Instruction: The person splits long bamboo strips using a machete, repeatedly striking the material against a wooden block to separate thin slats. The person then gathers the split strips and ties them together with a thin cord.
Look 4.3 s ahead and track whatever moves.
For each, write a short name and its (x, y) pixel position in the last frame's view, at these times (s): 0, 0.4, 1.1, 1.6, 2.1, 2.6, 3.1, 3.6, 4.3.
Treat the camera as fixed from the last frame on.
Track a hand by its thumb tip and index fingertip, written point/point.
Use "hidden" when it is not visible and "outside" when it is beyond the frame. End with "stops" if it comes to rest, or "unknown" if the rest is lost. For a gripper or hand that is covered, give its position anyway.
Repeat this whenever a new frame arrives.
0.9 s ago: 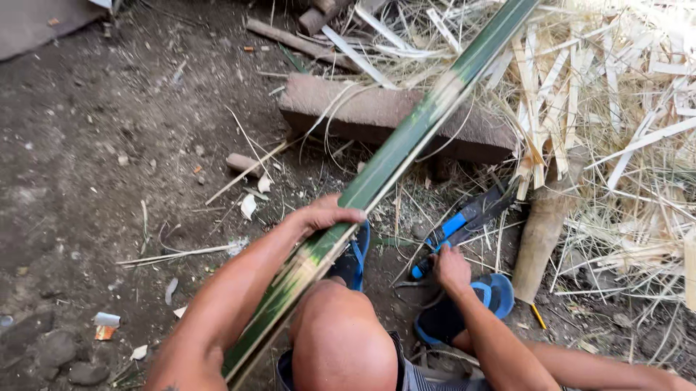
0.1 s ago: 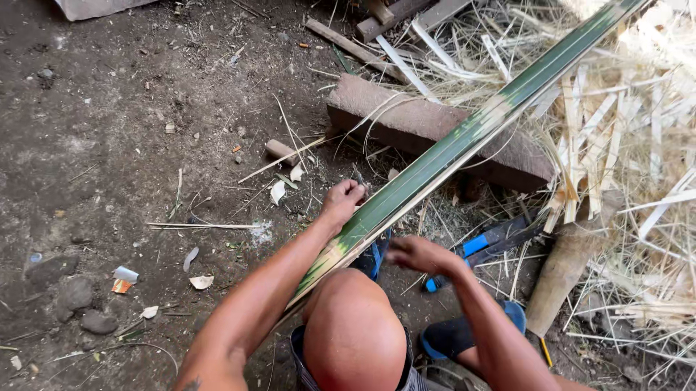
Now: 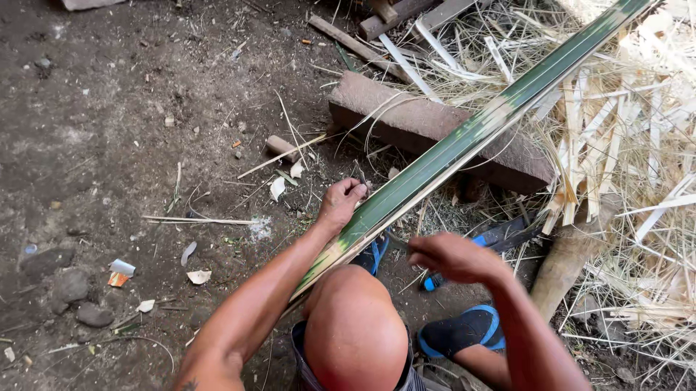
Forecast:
bundle of long green bamboo strips: (426, 174) (432, 162) (435, 175) (425, 170) (445, 173) (462, 167) (450, 174) (443, 179) (437, 171)
thin dark cord: (402, 244) (375, 200) (384, 221) (375, 215) (386, 213) (396, 211) (407, 209) (394, 217) (391, 213)
left hand: (364, 189)/(366, 192) (367, 190)/(365, 189) (373, 193)/(371, 195) (359, 189)/(362, 193) (395, 224)/(399, 223) (408, 218)/(409, 217) (397, 211)/(398, 206) (390, 212)/(385, 216) (382, 196)/(385, 196)
right hand: (413, 254)/(416, 251) (357, 179)/(354, 175) (391, 250)/(390, 253) (408, 222)/(409, 246) (395, 189)/(394, 204) (414, 189)/(412, 190) (415, 196)/(418, 192) (386, 226)/(405, 223) (406, 223)/(402, 232)

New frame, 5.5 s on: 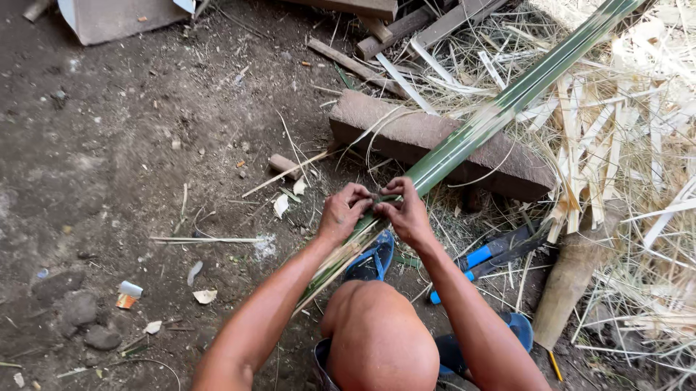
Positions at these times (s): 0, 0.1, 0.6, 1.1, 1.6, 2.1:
bundle of long green bamboo strips: (433, 168) (430, 168) (425, 171) (417, 173) (428, 169) (444, 111)
thin dark cord: (378, 199) (374, 203) (376, 204) (368, 208) (377, 210) hidden
left hand: (367, 202)/(367, 194) (368, 203)/(369, 197) (367, 201)/(371, 195) (368, 205)/(370, 208) (369, 191)/(368, 194) (441, 146)/(418, 102)
right hand: (380, 204)/(384, 192) (379, 201)/(385, 191) (378, 191)/(381, 182) (372, 205)/(380, 208) (385, 217)/(397, 231) (446, 149)/(429, 163)

